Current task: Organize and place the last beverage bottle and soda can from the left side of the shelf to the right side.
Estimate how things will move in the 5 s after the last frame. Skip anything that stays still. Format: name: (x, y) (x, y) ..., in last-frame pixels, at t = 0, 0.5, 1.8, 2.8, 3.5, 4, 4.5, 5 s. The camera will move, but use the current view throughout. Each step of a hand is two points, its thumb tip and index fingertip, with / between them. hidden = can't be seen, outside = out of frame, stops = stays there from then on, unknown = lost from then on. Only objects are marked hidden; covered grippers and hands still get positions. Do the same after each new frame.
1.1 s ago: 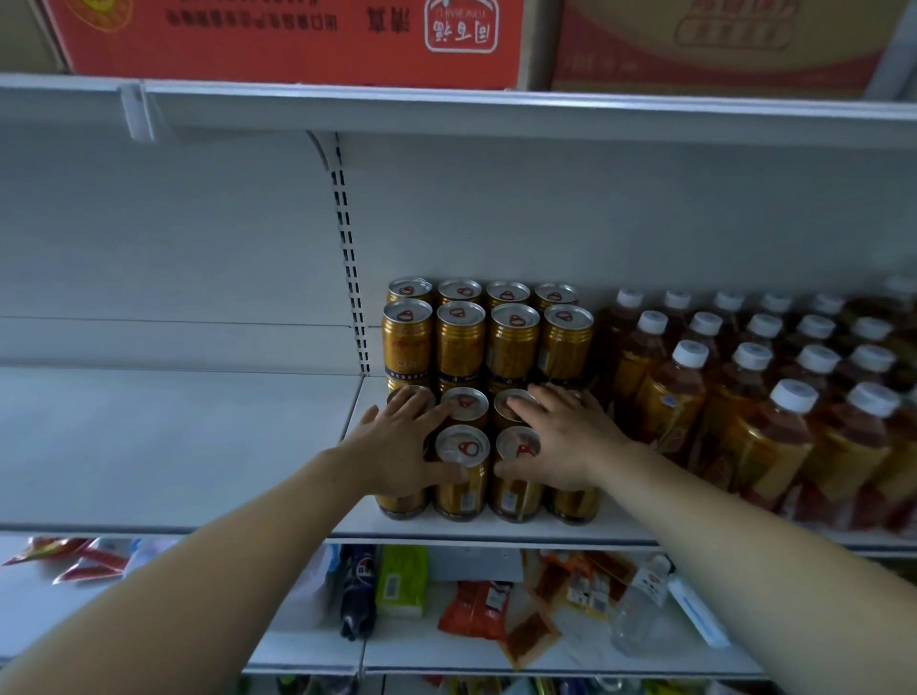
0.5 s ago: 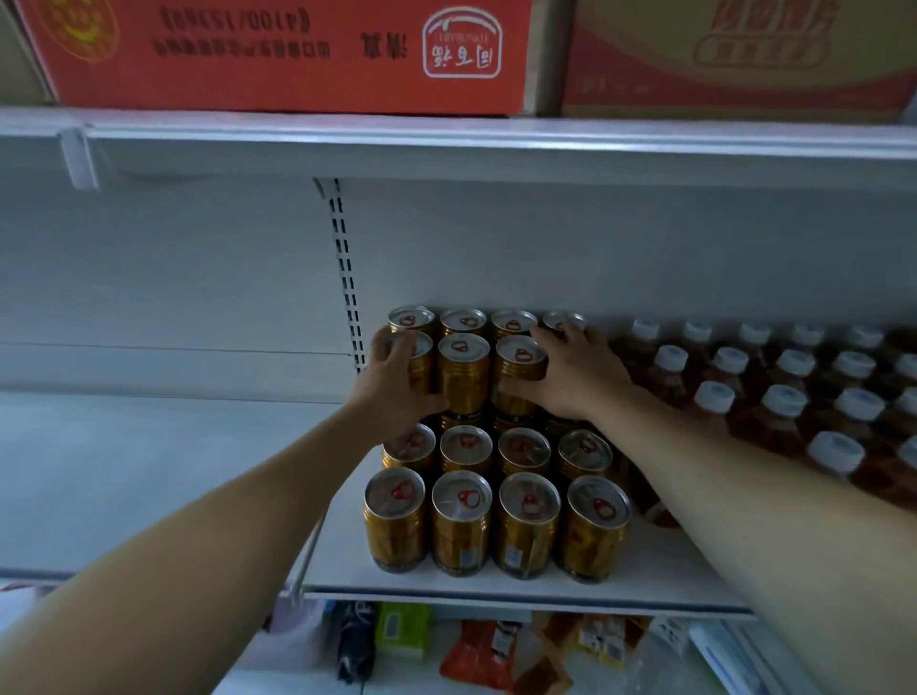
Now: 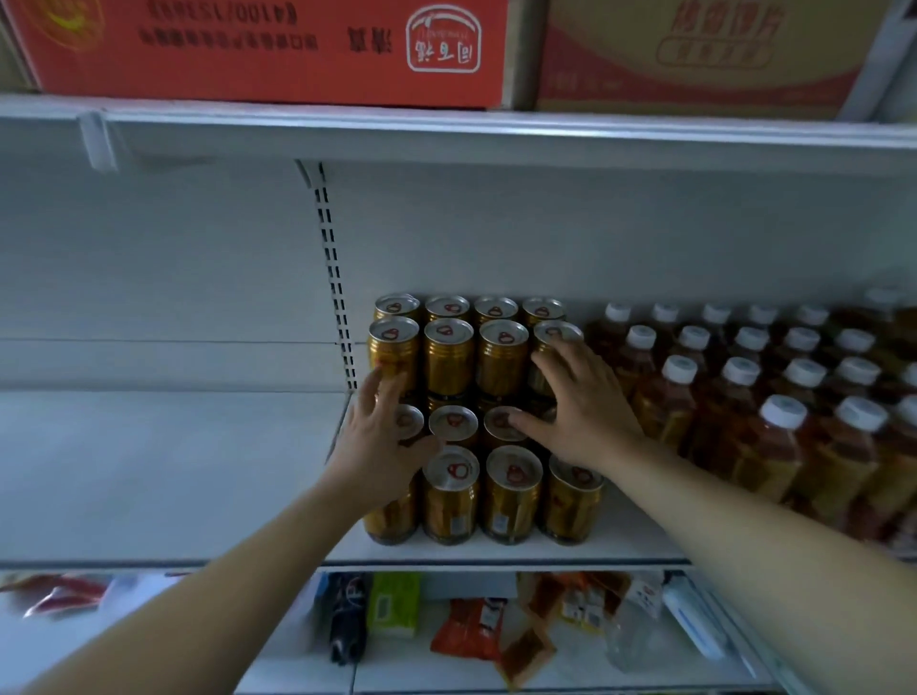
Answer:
left hand: (440, 434)/(403, 362) (599, 431)/(578, 361) (668, 351)/(641, 330) (835, 512)/(743, 397) (895, 475)/(832, 388) (859, 486)/(794, 400) (857, 486)/(802, 396) (832, 498)/(791, 398)
right hand: (510, 410)/(534, 345) (679, 372)/(708, 331) (734, 340)/(717, 301) (859, 454)/(799, 356) (916, 465)/(852, 383) (913, 469)/(861, 358) outside/(882, 365) outside/(910, 380)

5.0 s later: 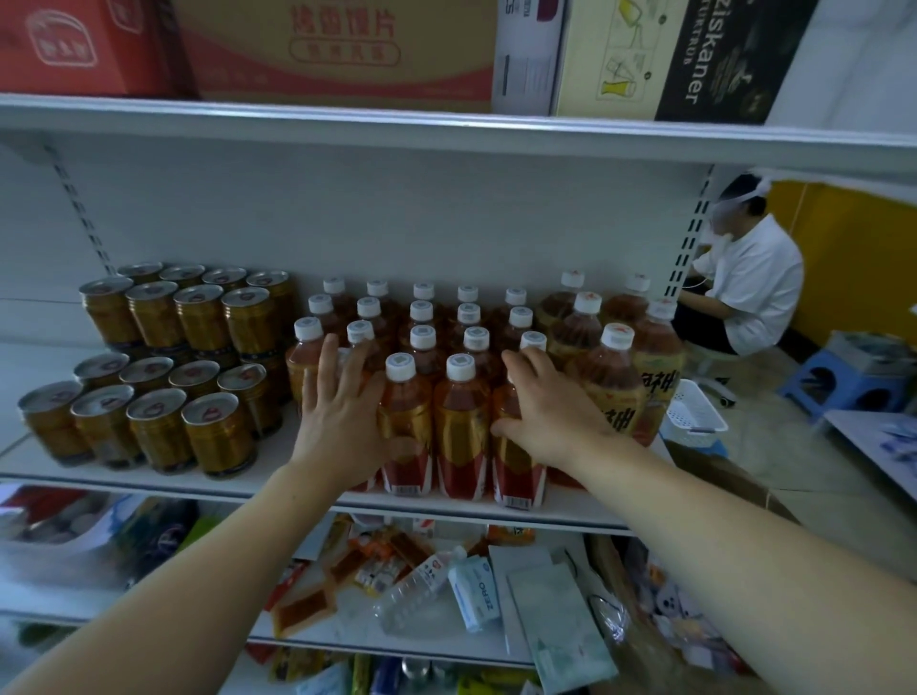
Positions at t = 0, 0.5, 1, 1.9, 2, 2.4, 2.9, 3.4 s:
left hand: (418, 445)/(390, 354) (398, 455)/(366, 370) (375, 408)/(337, 342) (612, 413)/(593, 342) (613, 411)/(592, 354) (614, 411)/(585, 353) (529, 356)/(497, 355) (414, 364)/(380, 335)
right hand: (487, 421)/(501, 344) (480, 441)/(494, 359) (478, 404)/(513, 323) (613, 356)/(620, 296) (619, 354)/(622, 295) (616, 351)/(628, 290) (586, 297)/(591, 285) (446, 340)/(484, 316)

